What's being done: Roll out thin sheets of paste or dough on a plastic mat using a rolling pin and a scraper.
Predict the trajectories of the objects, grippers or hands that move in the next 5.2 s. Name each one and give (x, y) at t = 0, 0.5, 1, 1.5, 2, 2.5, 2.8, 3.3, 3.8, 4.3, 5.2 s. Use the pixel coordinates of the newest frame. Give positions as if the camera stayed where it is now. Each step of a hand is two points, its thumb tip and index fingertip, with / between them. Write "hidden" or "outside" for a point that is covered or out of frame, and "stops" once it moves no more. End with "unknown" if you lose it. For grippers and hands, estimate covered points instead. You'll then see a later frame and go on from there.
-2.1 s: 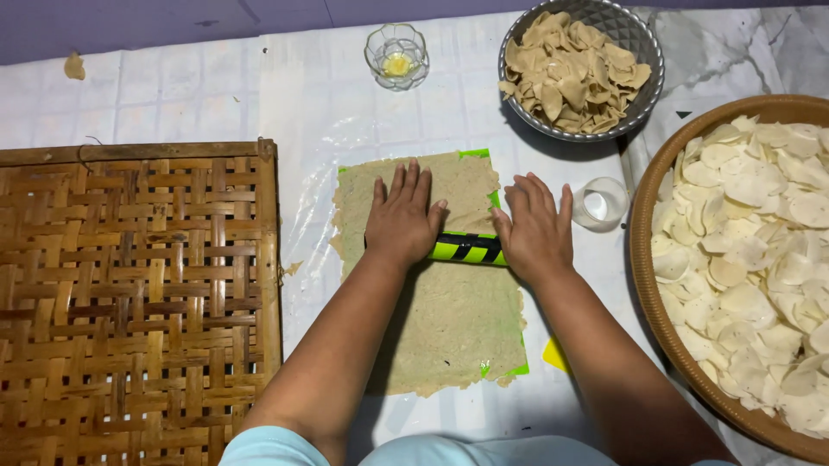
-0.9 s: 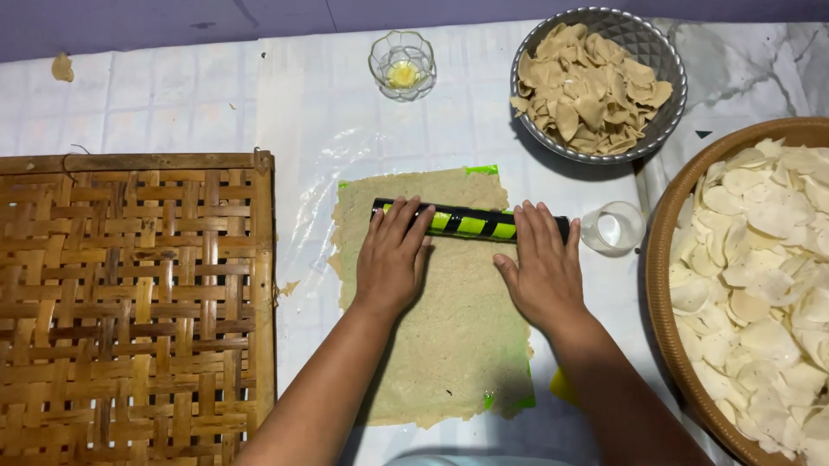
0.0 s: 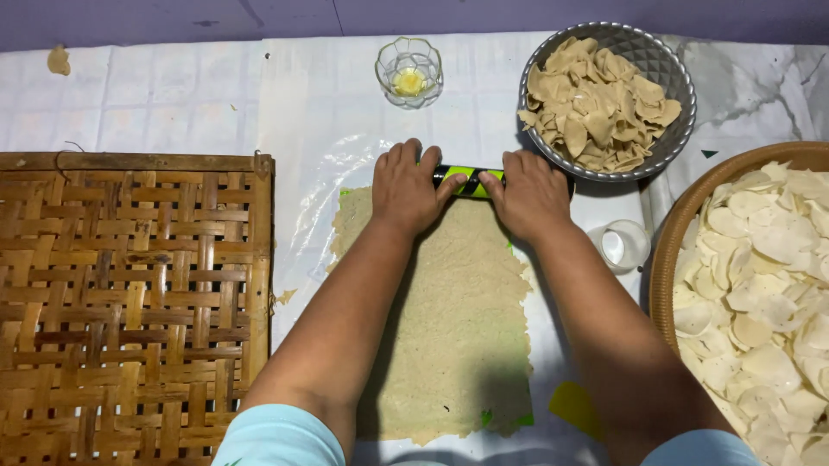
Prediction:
green and black striped rolling pin: (474, 183) (459, 208) (458, 270) (460, 244) (457, 234) (457, 250) (460, 251) (461, 218) (470, 184) (466, 198) (476, 169)
silver patterned bowl of dough scraps: (607, 101) (607, 101) (607, 101) (607, 101) (607, 101) (607, 101) (607, 101) (607, 101) (607, 101) (604, 99) (597, 78)
left hand: (464, 180)/(435, 162) (426, 227)/(427, 182) (436, 261)/(420, 222) (435, 254)/(424, 217) (440, 229)/(437, 208) (438, 267)/(441, 231) (438, 269)/(442, 233) (433, 227)/(442, 200) (447, 161)/(439, 145) (443, 201)/(439, 175) (456, 139)/(430, 118)
right hand: (484, 176)/(507, 158) (512, 233)/(510, 197) (482, 266)/(504, 230) (496, 264)/(513, 232) (512, 189)/(515, 170) (508, 190)/(512, 184) (524, 195)/(525, 190) (509, 206)/(521, 209) (505, 156)/(515, 163) (614, 165)/(601, 161) (499, 133)/(518, 136)

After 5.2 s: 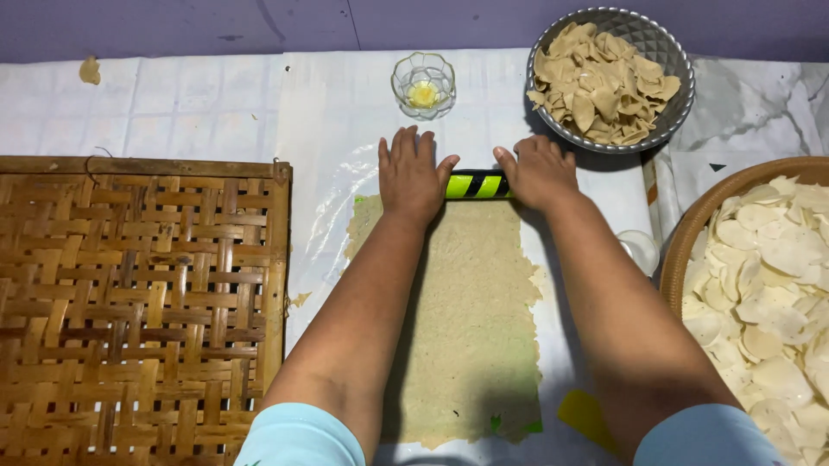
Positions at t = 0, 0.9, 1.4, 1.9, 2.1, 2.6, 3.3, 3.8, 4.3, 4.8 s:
green and black striped rolling pin: (477, 185) (473, 202) (472, 213) (477, 338) (475, 300) (481, 345) (479, 384) (478, 377) (484, 408) (405, 343)
yellow plastic scraper: (588, 419) (588, 419) (588, 419) (588, 419) (588, 419) (588, 419) (588, 419) (588, 419) (588, 419) (620, 430)
left hand: (456, 157)/(431, 136) (453, 180)/(437, 154) (440, 237)/(436, 198) (446, 343)/(436, 307) (443, 269)/(429, 244) (439, 295)/(428, 273) (446, 372)/(436, 334) (445, 364)/(432, 329) (442, 423)/(440, 388) (399, 404)/(371, 380)
right hand: (499, 150)/(518, 153) (501, 186)/(514, 176) (515, 237)/(511, 199) (499, 341)/(519, 300) (497, 260)/(512, 231) (522, 297)/(532, 269) (507, 380)/(523, 337) (505, 369)/(522, 327) (596, 403)/(590, 364) (599, 408)/(617, 386)

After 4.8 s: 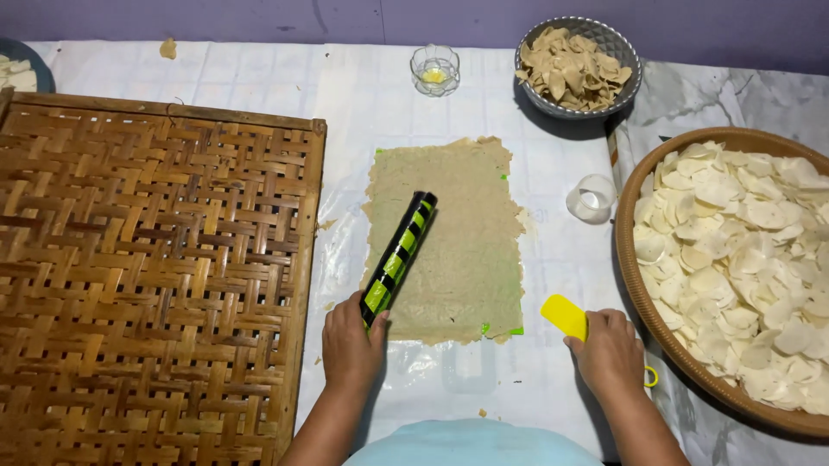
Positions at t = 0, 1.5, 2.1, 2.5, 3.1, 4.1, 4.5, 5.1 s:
green and black striped rolling pin: (394, 263) (394, 265) (393, 259) (405, 237) (475, 159) (480, 161) (480, 158) (467, 195)
yellow plastic scraper: (580, 328) (499, 114) (517, 148) (536, 250) (545, 265) stops
left hand: (385, 316)/(361, 294) (385, 314)/(358, 292) (385, 309)/(360, 286) (381, 286)/(363, 260) (446, 157)/(446, 136) (452, 161)/(439, 138) (457, 156)/(438, 129) (430, 211)/(428, 178)
right hand: (571, 341)/(590, 323) (504, 131)/(499, 116) (516, 164)/(523, 157) (528, 261)/(537, 252) (507, 142)/(519, 132) (509, 149)/(526, 131) (504, 149)/(528, 130) (510, 219)/(504, 184)

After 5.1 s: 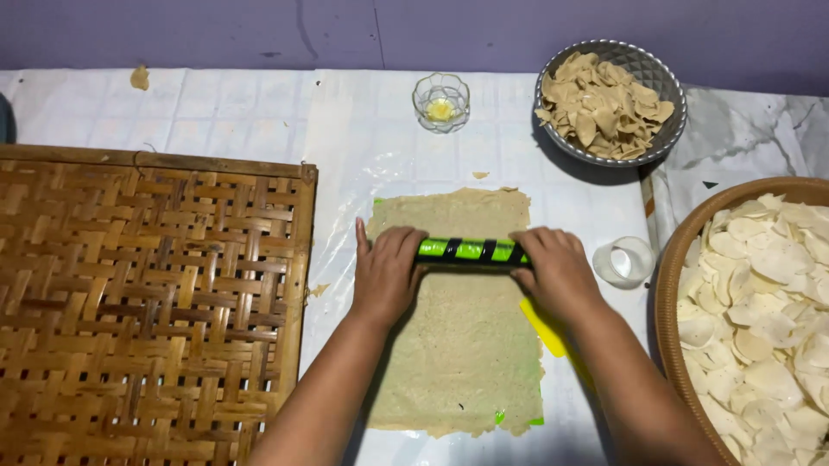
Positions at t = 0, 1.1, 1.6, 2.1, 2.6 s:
green and black striped rolling pin: (469, 251) (450, 352) (430, 433) outside outside
yellow plastic scraper: (551, 334) (551, 334) (554, 330) (489, 355) (461, 386)
left hand: (428, 270)/(425, 234) (409, 292)/(395, 266) (403, 448)/(403, 411) outside/(391, 449) outside/(397, 457)
right hand: (516, 277)/(510, 238) (485, 300)/(498, 271) (561, 375)/(567, 350) (518, 390)/(525, 384) (499, 398)/(485, 396)

